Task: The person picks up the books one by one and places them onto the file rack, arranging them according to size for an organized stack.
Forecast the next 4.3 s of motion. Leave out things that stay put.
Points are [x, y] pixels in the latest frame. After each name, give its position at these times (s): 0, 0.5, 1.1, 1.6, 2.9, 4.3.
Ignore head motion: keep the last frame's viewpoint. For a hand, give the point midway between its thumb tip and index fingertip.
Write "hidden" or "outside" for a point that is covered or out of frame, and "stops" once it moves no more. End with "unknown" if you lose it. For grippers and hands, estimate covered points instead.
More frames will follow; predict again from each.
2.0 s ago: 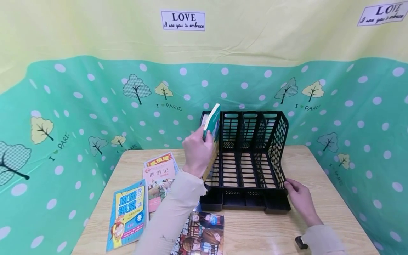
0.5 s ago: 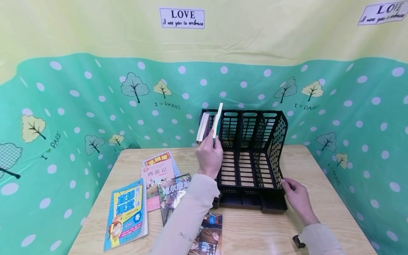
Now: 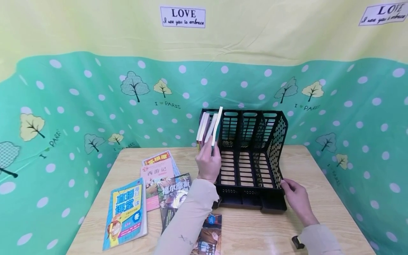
teal-green book: [217, 132] [215, 135] [213, 133] [213, 134] [211, 141] [211, 141]
dark illustrated Sherlock Holmes book with black back: [208, 235] [208, 235] [208, 235] [208, 235] [208, 235] [192, 236]
left hand: [211, 140] [210, 141] [208, 137] [210, 141] [186, 191] [185, 220]

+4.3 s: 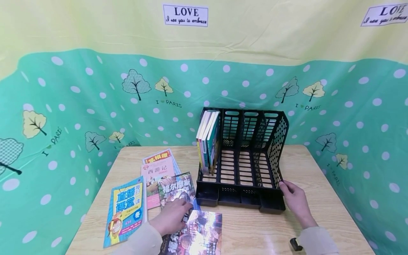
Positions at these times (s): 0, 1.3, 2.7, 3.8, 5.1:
dark illustrated Sherlock Holmes book with black back: [196, 233] [214, 238] [228, 242] [224, 218] [238, 179]
left hand: [186, 218] [201, 220] [227, 231] [205, 210] [151, 196]
right hand: [281, 182] [274, 179] [220, 218] [237, 191] [255, 170]

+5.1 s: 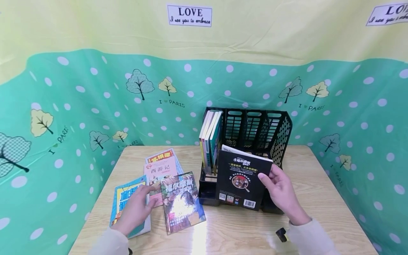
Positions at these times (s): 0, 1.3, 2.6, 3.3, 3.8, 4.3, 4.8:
dark illustrated Sherlock Holmes book with black back: [242, 178] [243, 143] [235, 136] [230, 137] [227, 138] stops
left hand: [154, 195] [144, 207] [144, 207] [144, 207] [144, 207] [143, 209] [143, 214]
right hand: [258, 170] [253, 138] [237, 137] [233, 140] [227, 144] [222, 146] [223, 149]

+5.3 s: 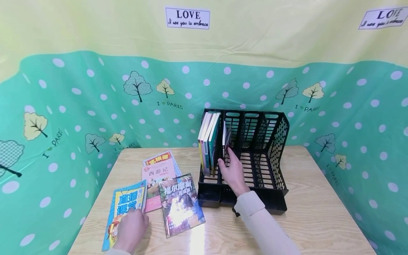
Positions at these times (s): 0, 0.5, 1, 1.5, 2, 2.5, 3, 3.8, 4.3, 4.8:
blue and yellow workbook: [126, 209] [132, 197] [135, 190] [162, 190] [186, 194] [199, 198] [201, 200] [203, 200] [211, 191] [223, 176]
left hand: [138, 221] [124, 213] [117, 204] [139, 201] [160, 202] [172, 203] [173, 203] [178, 208] [178, 214] [169, 213]
right hand: [222, 153] [229, 158] [230, 161] [227, 166] [220, 176] [217, 181] [215, 188] [215, 191] [224, 186] [237, 175]

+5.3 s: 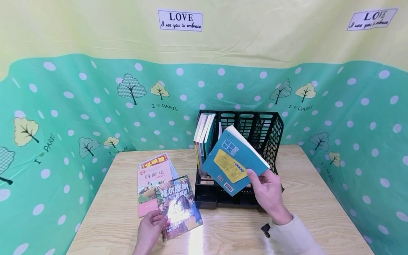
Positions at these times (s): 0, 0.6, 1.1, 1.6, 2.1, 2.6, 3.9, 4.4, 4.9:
blue and yellow workbook: [233, 162] [246, 155] [246, 148] [238, 143] [231, 141] [228, 138] [229, 141] [227, 142] [226, 142]
Sherlock Holmes book with red- and blue-coated figures: [178, 207] [179, 207] [179, 207] [180, 207] [181, 208] [180, 207] [171, 202] [172, 201] [174, 200]
left hand: [159, 217] [156, 219] [155, 215] [162, 215] [163, 216] [161, 216] [151, 211] [152, 211] [155, 209]
right hand: [246, 167] [257, 164] [255, 155] [243, 147] [233, 142] [230, 140] [228, 145] [226, 146] [225, 147]

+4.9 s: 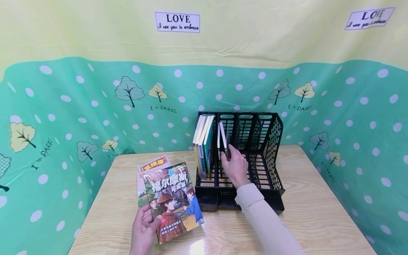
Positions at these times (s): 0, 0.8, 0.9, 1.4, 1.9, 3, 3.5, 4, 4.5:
Sherlock Holmes book with red- and blue-coated figures: [173, 203] [181, 197] [183, 197] [188, 196] [189, 195] [196, 192] [197, 192] [187, 192] [189, 191]
left hand: [154, 212] [161, 207] [163, 206] [168, 206] [169, 206] [171, 202] [181, 197] stops
right hand: [224, 148] [215, 173] [213, 180] [204, 201] [204, 208] [210, 203] [209, 206] [204, 211] [201, 213]

